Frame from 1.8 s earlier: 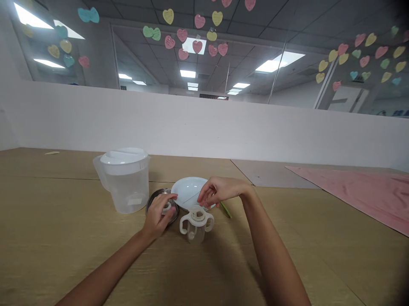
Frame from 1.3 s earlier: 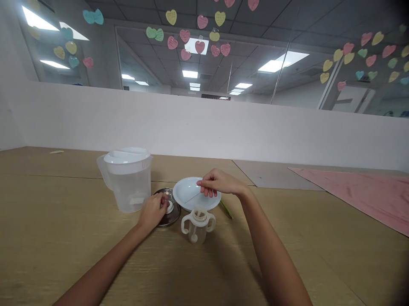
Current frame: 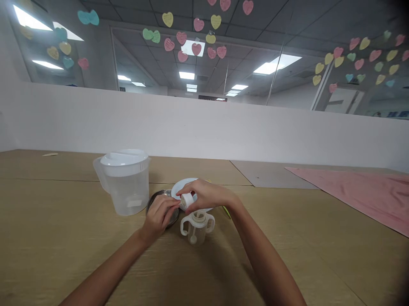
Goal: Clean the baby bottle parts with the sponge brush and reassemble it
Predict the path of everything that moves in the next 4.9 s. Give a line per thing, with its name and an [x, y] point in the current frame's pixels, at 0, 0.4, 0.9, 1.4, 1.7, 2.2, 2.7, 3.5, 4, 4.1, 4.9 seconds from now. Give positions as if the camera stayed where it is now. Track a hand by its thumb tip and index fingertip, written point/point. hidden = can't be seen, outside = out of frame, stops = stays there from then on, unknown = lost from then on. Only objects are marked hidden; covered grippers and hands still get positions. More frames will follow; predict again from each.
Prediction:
white screw collar ring: [187, 201] [189, 195] [192, 196] [195, 194] [208, 187] [203, 204] [201, 214] stops
clear silicone nipple: [184, 201] [185, 196] [188, 196] [189, 194] [204, 187] [203, 196] [201, 205] hidden hidden hidden [200, 209]
thin straw with weighted ball: [193, 223] [193, 222] [196, 222] [197, 222] [199, 220] [201, 220] hidden hidden hidden hidden hidden
left hand: [173, 207]/[179, 204] [176, 203]/[181, 200] [182, 204]/[185, 205] [177, 198]/[181, 198] [191, 213]/[186, 190] [204, 233]/[195, 199] [205, 233]/[200, 211] stops
right hand: [185, 215]/[175, 201] [189, 208]/[176, 191] [191, 208]/[180, 196] [194, 206]/[183, 194] [206, 195]/[198, 188] [203, 213]/[198, 198] [201, 213]/[196, 207] [196, 212]/[199, 206] [195, 212]/[199, 207] [198, 212]/[195, 209] [191, 207]/[191, 200]

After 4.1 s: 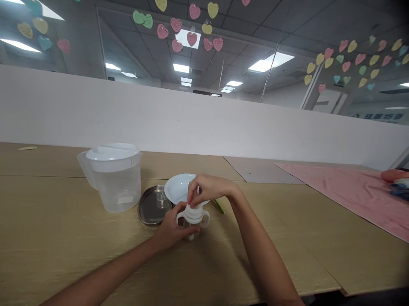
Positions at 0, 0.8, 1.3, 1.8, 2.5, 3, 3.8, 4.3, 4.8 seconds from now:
clear dome bottle cap: [160, 196] [160, 196] [160, 196] [160, 196] [161, 196] [155, 193] [186, 182] [194, 198] [194, 198]
left hand: [199, 228]/[194, 207] [198, 227]/[193, 206] [199, 228]/[194, 210] [198, 225]/[193, 207] [164, 192]/[165, 188] [160, 193]/[157, 183] [192, 229]/[186, 198] [191, 224]/[189, 199] [195, 227]/[191, 199]
right hand: [193, 208]/[190, 205] [185, 203]/[186, 196] [182, 208]/[185, 199] [180, 210]/[184, 196] [181, 214]/[183, 196] [180, 212]/[184, 196] [184, 191]/[181, 177] [196, 208]/[187, 195] [197, 210]/[188, 196]

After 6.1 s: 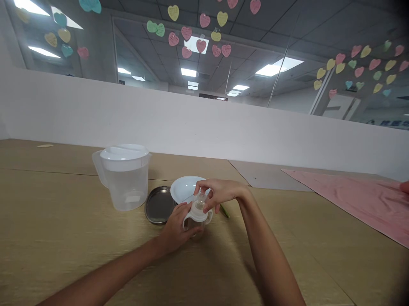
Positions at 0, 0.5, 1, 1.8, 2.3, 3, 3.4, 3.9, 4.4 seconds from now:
clear dome bottle cap: [201, 200] [200, 199] [204, 199] [203, 199] [203, 200] [203, 196] [202, 190] [203, 188] [198, 194]
right hand: [205, 215]/[197, 198] [205, 215]/[197, 199] [208, 215]/[198, 197] [209, 214]/[198, 198] [208, 212]/[196, 198] [207, 210]/[195, 196] [208, 201]/[196, 187] [205, 198]/[201, 183] [204, 205]/[195, 195]

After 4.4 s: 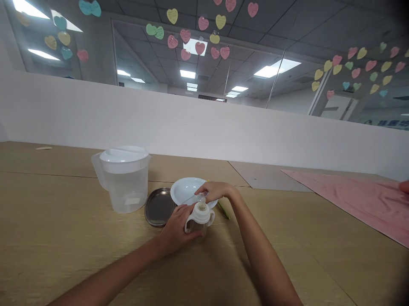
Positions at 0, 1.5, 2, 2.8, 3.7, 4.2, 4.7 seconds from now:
white screw collar ring: [201, 210] [199, 210] [202, 210] [209, 173] [202, 187] [197, 194] [198, 194]
clear silicone nipple: [202, 205] hidden hidden [212, 167] [204, 183] [200, 190] [201, 189]
thin straw with weighted ball: hidden hidden hidden [201, 189] [193, 195] [191, 200] [192, 199]
left hand: [202, 234]/[199, 206] [201, 230]/[199, 204] [200, 230]/[198, 204] [200, 231]/[197, 205] [194, 227]/[195, 203] [189, 213]/[194, 204] [188, 212]/[194, 203]
right hand: [204, 206]/[195, 197] [203, 221]/[194, 211] [199, 206]/[206, 202] [213, 162]/[212, 160] [203, 180]/[205, 180] [197, 186]/[203, 190] [199, 185]/[204, 188]

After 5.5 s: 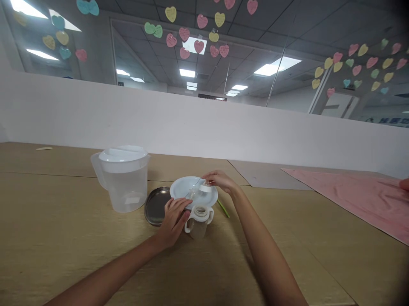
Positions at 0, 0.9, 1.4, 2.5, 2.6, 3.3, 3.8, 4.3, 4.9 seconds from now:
white screw collar ring: [205, 189] [206, 193] hidden [180, 205] [180, 205] [180, 205] [179, 205] [180, 203] [177, 195]
clear silicone nipple: [207, 184] hidden hidden hidden hidden [179, 201] [179, 201] [179, 197] [194, 181]
left hand: [187, 211]/[193, 203] [187, 211]/[193, 202] [185, 210]/[190, 199] [179, 207]/[182, 200] [179, 207]/[182, 200] [178, 207]/[182, 205] [177, 208]/[181, 198] [178, 207]/[181, 195] [179, 200]/[177, 189]
right hand: [205, 179]/[202, 180] [201, 191]/[202, 185] [203, 173]/[198, 174] [174, 195]/[190, 200] [174, 195]/[190, 200] [174, 196]/[185, 204] [174, 193]/[187, 202] [175, 189]/[181, 199] [190, 172]/[189, 180]

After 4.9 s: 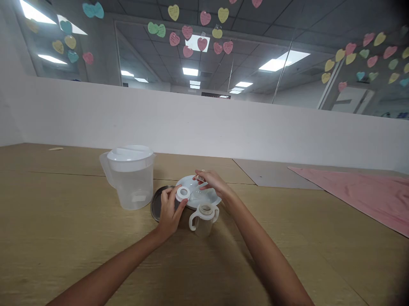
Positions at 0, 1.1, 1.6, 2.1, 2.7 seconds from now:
white screw collar ring: [183, 194] [196, 201] stops
clear silicone nipple: [199, 180] [210, 194] stops
translucent lidded water pitcher: [132, 177] [132, 177] [143, 175] [153, 174] [156, 177]
left hand: [185, 199]/[182, 188] [162, 186]/[154, 174] unknown
right hand: [196, 171]/[194, 179] [213, 180]/[213, 182] [239, 196]/[238, 199] [235, 196]/[236, 197] [234, 196]/[236, 197]

